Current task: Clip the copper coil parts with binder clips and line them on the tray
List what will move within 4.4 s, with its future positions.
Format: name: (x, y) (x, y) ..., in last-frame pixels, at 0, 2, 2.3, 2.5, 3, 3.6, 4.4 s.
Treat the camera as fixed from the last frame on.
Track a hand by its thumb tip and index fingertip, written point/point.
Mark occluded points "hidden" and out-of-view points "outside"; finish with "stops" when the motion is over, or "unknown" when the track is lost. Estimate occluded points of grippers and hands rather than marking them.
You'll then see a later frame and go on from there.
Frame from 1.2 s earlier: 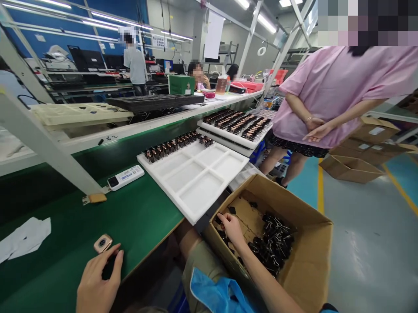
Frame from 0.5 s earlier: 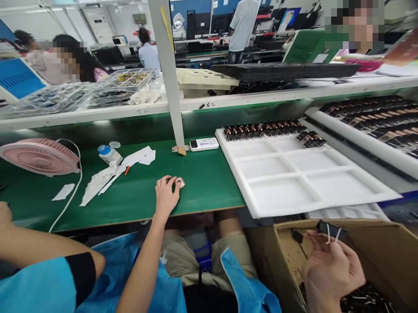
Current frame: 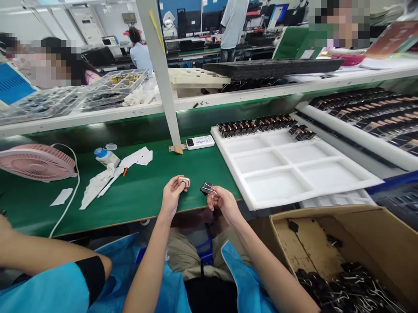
copper coil part: (185, 183) hidden (186, 179) (190, 181) (189, 190) (194, 195) (308, 131)
black binder clip: (206, 189) hidden (183, 188) (187, 188) (180, 192) (185, 195) (304, 126)
black binder clip: hidden (350, 230) (381, 229) outside (203, 191) (201, 196) (314, 135)
right hand: (214, 187)/(209, 193) (339, 224)/(338, 226) (376, 228)/(372, 236) (406, 226)/(395, 223) (209, 188)/(205, 191) (204, 193)/(200, 195) (304, 134)/(304, 135)

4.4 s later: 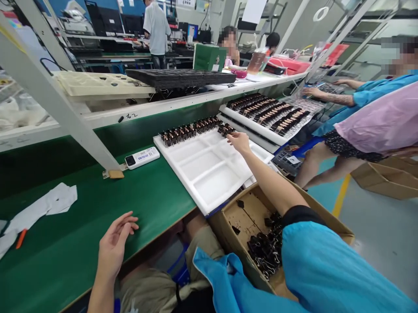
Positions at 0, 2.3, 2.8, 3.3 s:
copper coil part: (229, 134) (220, 136) stops
black binder clip: (225, 131) (217, 135) stops
black binder clip: (233, 137) (222, 139) stops
left hand: (130, 222)/(131, 213) (133, 226)/(139, 219) (136, 226)/(140, 220) (137, 225)/(140, 220)

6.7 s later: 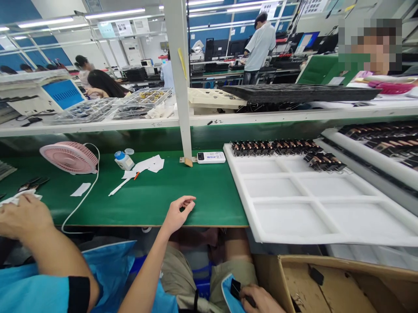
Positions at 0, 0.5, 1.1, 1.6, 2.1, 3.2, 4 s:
black binder clip: hidden (237, 290) (237, 285) (234, 281) (233, 288) hidden (194, 198)
copper coil part: hidden hidden hidden hidden (168, 185) (183, 194) (183, 198)
left hand: (195, 202)/(196, 200) (194, 202)/(196, 200) (194, 202)/(196, 199) (195, 202)/(197, 200) (194, 202)/(196, 200) (186, 193)/(187, 190) (189, 198)/(189, 193)

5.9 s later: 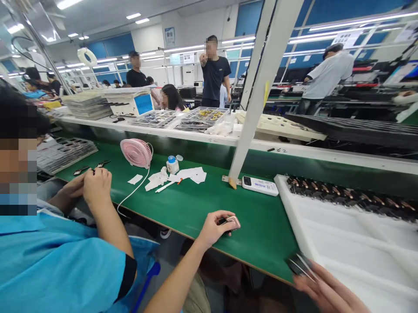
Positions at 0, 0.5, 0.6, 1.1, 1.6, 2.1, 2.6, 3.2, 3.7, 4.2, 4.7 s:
copper coil part: (233, 223) (233, 225) (234, 228) (235, 231) (234, 231) (234, 231) (234, 231) (235, 233) (235, 233) (233, 231) (235, 229)
black binder clip: (298, 265) (246, 231) (244, 233) stops
left hand: (238, 224)/(236, 217) (238, 226)/(237, 220) (240, 232)/(240, 225) stops
right hand: (282, 270)/(264, 268) (256, 230)/(250, 233) (251, 232)/(246, 235) (250, 233)/(245, 235) (251, 231)/(246, 235) (250, 230)/(246, 234) (233, 225)/(231, 227) (100, 177)/(102, 174) (100, 181)/(101, 168) unknown

